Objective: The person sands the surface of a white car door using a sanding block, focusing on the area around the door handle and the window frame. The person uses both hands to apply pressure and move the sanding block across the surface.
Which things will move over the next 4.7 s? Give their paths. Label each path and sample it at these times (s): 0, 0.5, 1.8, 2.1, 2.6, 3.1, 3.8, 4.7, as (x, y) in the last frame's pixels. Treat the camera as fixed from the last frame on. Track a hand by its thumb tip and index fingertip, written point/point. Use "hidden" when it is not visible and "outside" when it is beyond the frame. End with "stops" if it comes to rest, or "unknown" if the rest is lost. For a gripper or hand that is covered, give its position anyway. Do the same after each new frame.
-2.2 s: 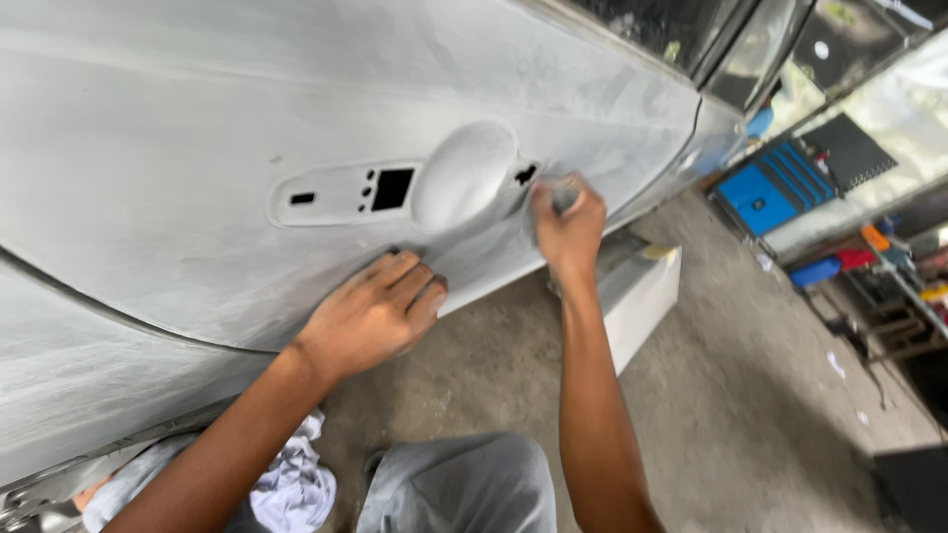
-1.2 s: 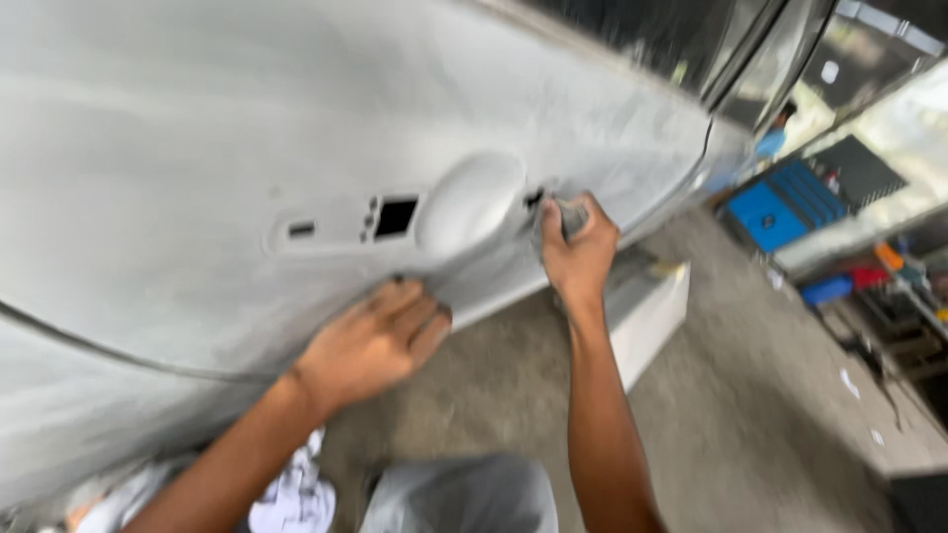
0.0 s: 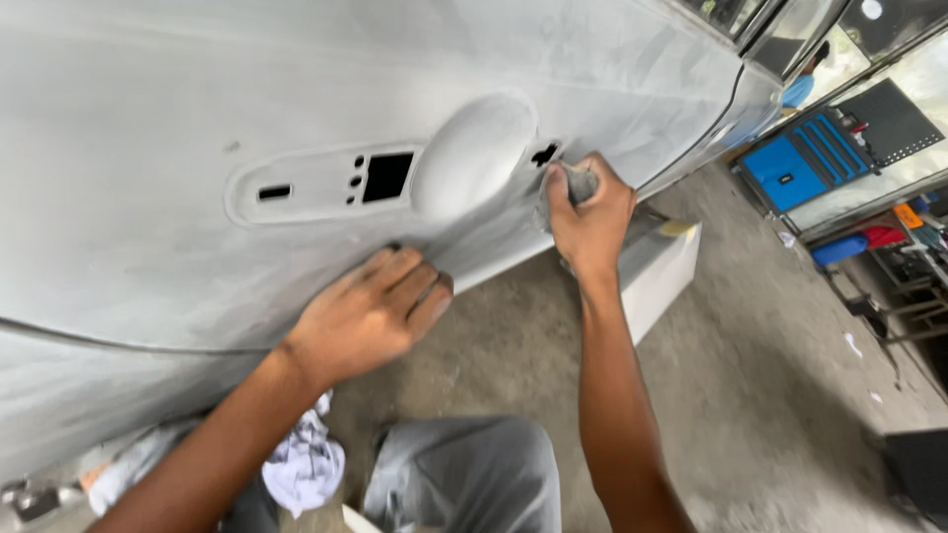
folded gray sandpaper: (575, 187) (584, 174) (586, 173) (594, 154) (601, 150) (595, 160) (594, 161) (586, 179)
right hand: (561, 154)/(575, 176) (561, 158)/(573, 175) (565, 153)/(581, 168) (567, 147)/(579, 155) (571, 146)/(584, 159) (571, 147)/(586, 165) (572, 148)/(588, 171) (568, 152)/(584, 176)

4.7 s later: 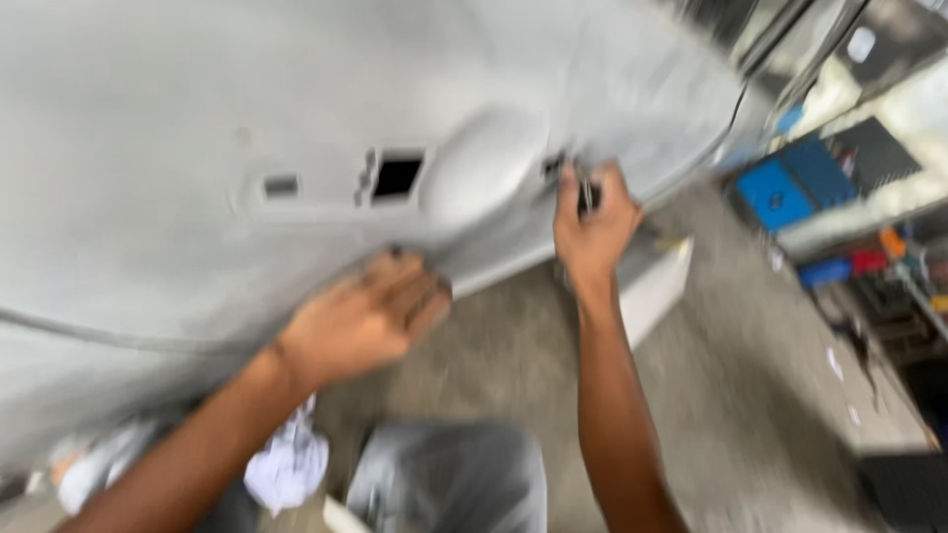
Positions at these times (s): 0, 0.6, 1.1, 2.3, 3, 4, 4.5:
folded gray sandpaper: (587, 192) (585, 194) (591, 183) (571, 200) (566, 207) (585, 179) (583, 193)
right hand: (571, 166)/(585, 190) (568, 168)/(586, 191) (567, 171)/(577, 197) (549, 174)/(558, 209) (545, 172)/(555, 203) (566, 141)/(581, 147) (568, 162)/(581, 168)

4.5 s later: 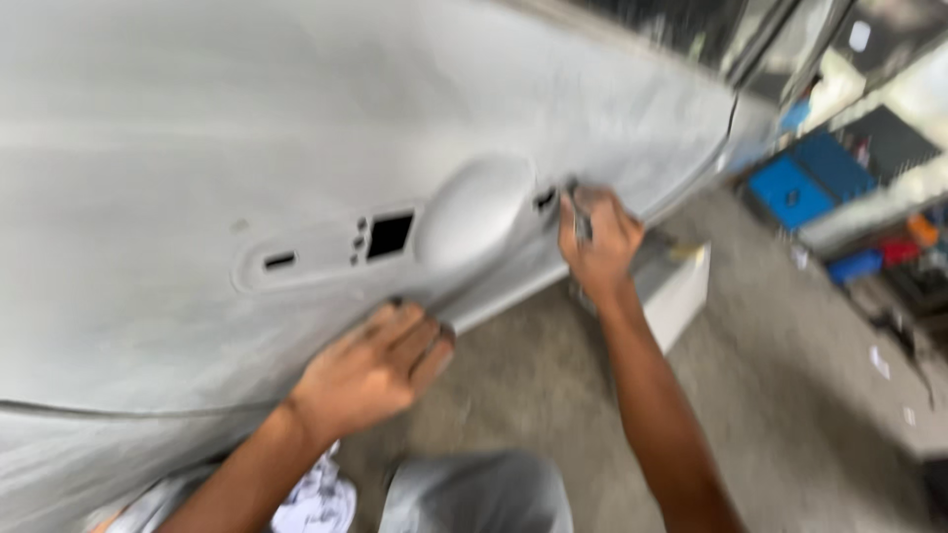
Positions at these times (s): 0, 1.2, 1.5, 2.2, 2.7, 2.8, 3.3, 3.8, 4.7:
folded gray sandpaper: (581, 222) (575, 214) (574, 215) (578, 216) (582, 211) (586, 209) (641, 238) (461, 381) (467, 361)
left hand: (423, 359)/(438, 338) (433, 351)/(444, 336) (429, 360)/(447, 340) (433, 351)/(444, 339) (431, 357)/(443, 346) (434, 349)/(444, 336) (418, 358)/(432, 344) (468, 338)/(461, 329) (487, 335)/(464, 322)
right hand: (563, 193)/(577, 198) (566, 187)/(577, 191) (564, 191)/(581, 196) (557, 192)/(573, 195) (562, 183)/(580, 188) (565, 181)/(583, 188) (620, 221)/(629, 224) (447, 393)/(472, 361) (457, 336)/(450, 337)

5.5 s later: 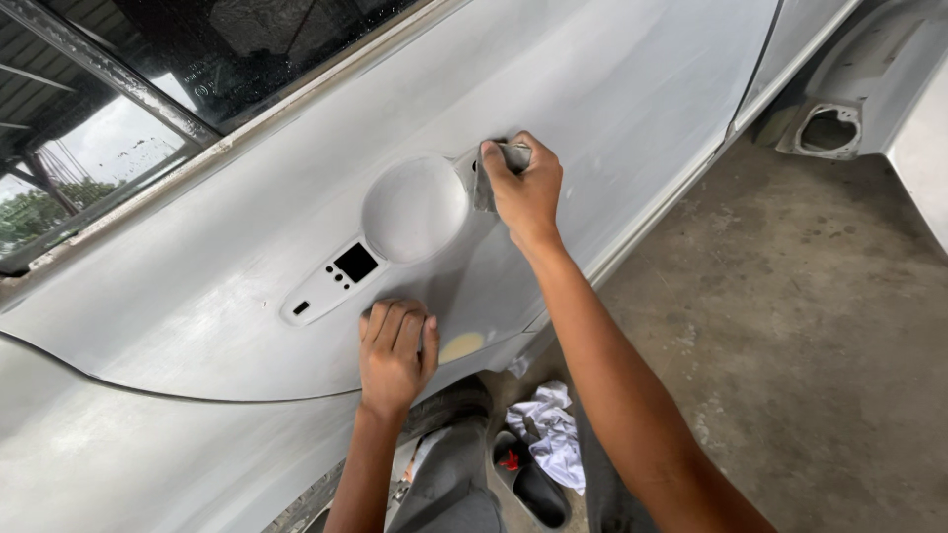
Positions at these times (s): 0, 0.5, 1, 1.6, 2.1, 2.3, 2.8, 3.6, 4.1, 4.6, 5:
folded gray sandpaper: (504, 163) (503, 165) (504, 164) (518, 156) (520, 152) (535, 151) (535, 147) (551, 163) (561, 166) (565, 161) (541, 175)
left hand: (430, 315)/(427, 322) (435, 312)/(430, 320) (435, 312)/(429, 320) (437, 314)/(431, 321) (439, 309)/(432, 319) (441, 313)/(431, 321) (446, 322)/(435, 331) (483, 358)/(459, 358) (483, 365)/(466, 363) (468, 378)/(455, 378) (462, 371)/(451, 368)
right hand: (487, 143)/(497, 170) (480, 146)/(494, 172) (483, 144)/(500, 174) (500, 141)/(499, 159) (502, 135)/(502, 142) (520, 131)/(519, 134) (509, 126)/(535, 139) (526, 147)/(536, 144) (531, 147)/(540, 144) (545, 148)/(541, 158) (522, 153)/(528, 158)

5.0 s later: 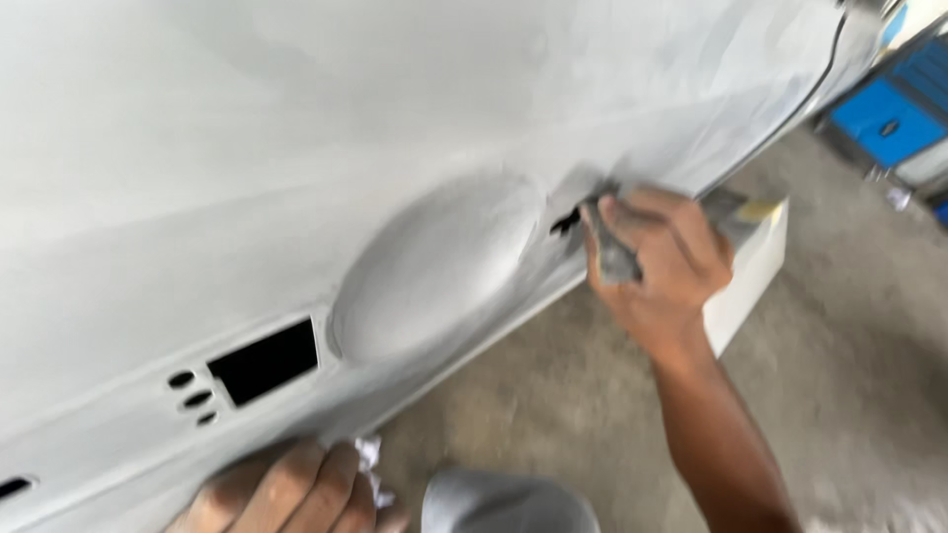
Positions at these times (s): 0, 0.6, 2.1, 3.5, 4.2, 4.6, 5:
folded gray sandpaper: (612, 246) (627, 237) (522, 372) (530, 228) (508, 232) (519, 262) (534, 331)
left hand: (370, 483)/(343, 466) (390, 488)/(352, 471) (469, 347)/(483, 262) (385, 391)/(386, 400) (305, 438)/(307, 437) (213, 462)/(245, 432) (335, 384)/(241, 266)
right hand: (592, 200)/(613, 216) (597, 207)/(615, 207) (516, 367)/(549, 335) (503, 198)/(509, 186) (500, 204)/(502, 194) (492, 223)/(501, 206) (520, 328)/(504, 308)

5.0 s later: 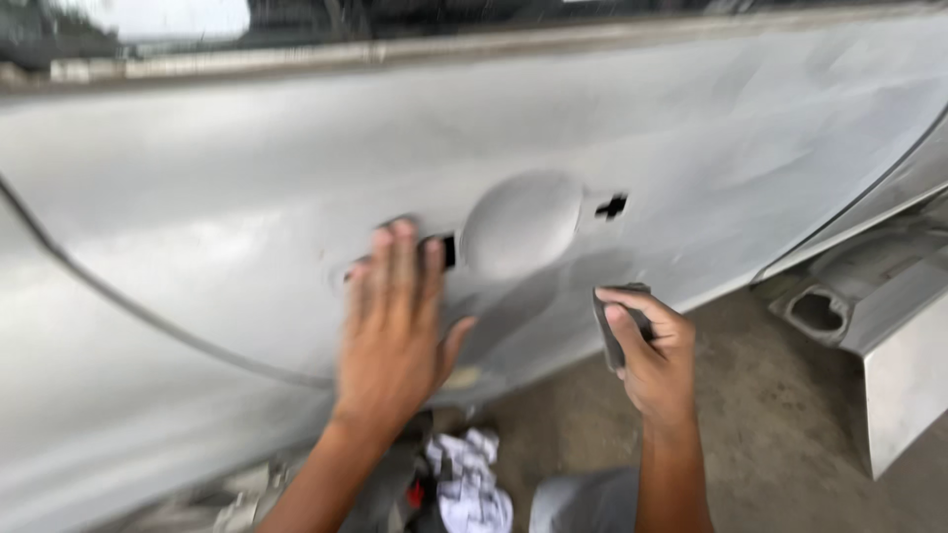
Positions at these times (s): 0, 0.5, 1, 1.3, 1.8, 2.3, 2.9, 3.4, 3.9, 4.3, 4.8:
folded gray sandpaper: (621, 321) (604, 412) (595, 375) (595, 400) (624, 419) (616, 444) (560, 343) (531, 288) (557, 222) (524, 243) (547, 237)
left hand: (470, 327)/(428, 248) (617, 412)/(604, 378) (618, 387)/(601, 380) (618, 402)/(578, 393) (610, 420)/(604, 411) (628, 457)/(597, 436) (563, 349)/(570, 330) (555, 301)/(543, 262) (557, 233)/(558, 217) (518, 236)/(519, 240) (527, 232)/(542, 226)
right hand: (608, 317)/(597, 303) (600, 386)/(575, 387) (589, 390)/(574, 387) (597, 426)/(599, 375) (603, 421)/(599, 407) (615, 426)/(595, 438) (564, 409)/(551, 431) (554, 412)/(547, 431) (547, 421)/(540, 438) (545, 440)/(541, 449) (534, 450)/(532, 452)

